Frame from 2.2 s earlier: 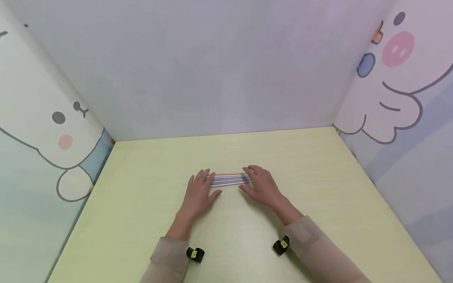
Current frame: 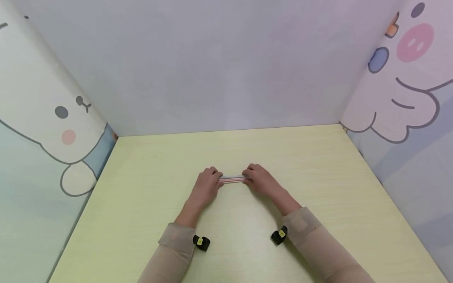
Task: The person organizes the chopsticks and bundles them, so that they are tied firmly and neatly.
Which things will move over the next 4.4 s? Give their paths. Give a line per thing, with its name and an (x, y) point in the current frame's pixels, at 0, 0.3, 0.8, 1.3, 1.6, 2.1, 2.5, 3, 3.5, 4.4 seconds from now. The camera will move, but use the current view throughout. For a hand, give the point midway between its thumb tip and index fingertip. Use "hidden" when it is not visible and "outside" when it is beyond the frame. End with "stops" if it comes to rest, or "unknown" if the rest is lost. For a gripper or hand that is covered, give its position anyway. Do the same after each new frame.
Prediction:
bundle of pastel chopsticks: (233, 179) (232, 180) (232, 180) (232, 181) (233, 182) (233, 182) (232, 183) (233, 183) (233, 181) (228, 169)
left hand: (222, 182) (222, 183) (221, 185) (220, 186) (218, 187) (218, 186) (215, 185) (216, 185) (216, 180) (209, 165)
right hand: (243, 181) (244, 182) (245, 183) (244, 183) (245, 182) (245, 181) (246, 182) (245, 182) (246, 180) (253, 162)

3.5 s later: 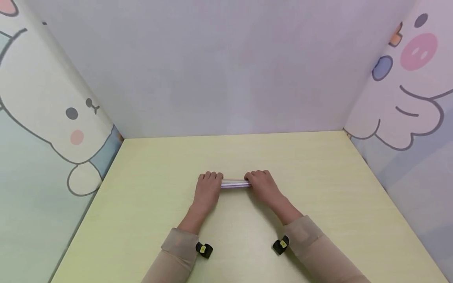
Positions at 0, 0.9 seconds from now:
bundle of pastel chopsticks: (236, 184) (232, 171)
left hand: (220, 183) (213, 168)
right hand: (249, 184) (257, 165)

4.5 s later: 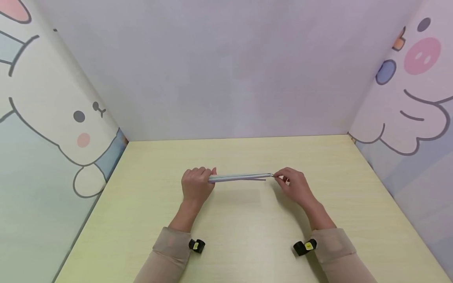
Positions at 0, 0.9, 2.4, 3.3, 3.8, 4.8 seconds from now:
blue rubber band: (273, 175) (274, 172) (261, 177) (252, 180) (255, 174) (260, 175)
right hand: (277, 180) (280, 174) (264, 198) (238, 203) (256, 184) (266, 176)

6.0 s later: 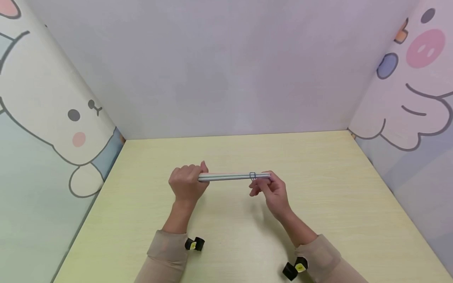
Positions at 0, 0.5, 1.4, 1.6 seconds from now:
right hand: (258, 182) (238, 203) (253, 177) (250, 178)

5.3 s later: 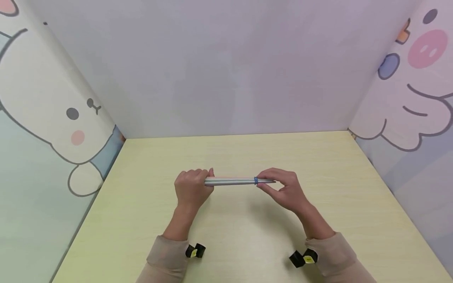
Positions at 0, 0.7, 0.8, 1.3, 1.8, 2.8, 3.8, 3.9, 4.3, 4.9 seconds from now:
bundle of pastel chopsticks: (229, 181) (231, 183) (231, 183) (229, 181) (231, 183) (236, 186) stops
blue rubber band: (256, 181) (256, 183) (256, 184) (253, 181) (253, 184) (252, 187) (248, 186) (248, 186) (244, 183) (240, 184)
left hand: (205, 178) (208, 179) (210, 179) (207, 178) (209, 179) (213, 180) (214, 181) (214, 180) (208, 181) (213, 181)
right hand: (259, 185) (257, 188) (255, 189) (257, 186) (250, 188) (248, 191) (241, 190) stops

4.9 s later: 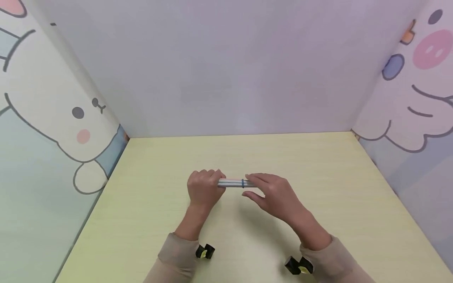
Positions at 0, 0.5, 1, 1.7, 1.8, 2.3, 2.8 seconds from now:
blue rubber band: (243, 183) (242, 187) (237, 183) (231, 181) (232, 180) (239, 176) (240, 177)
right hand: (245, 189) (237, 191) (245, 185) (262, 183) (263, 181) (272, 178) (272, 178)

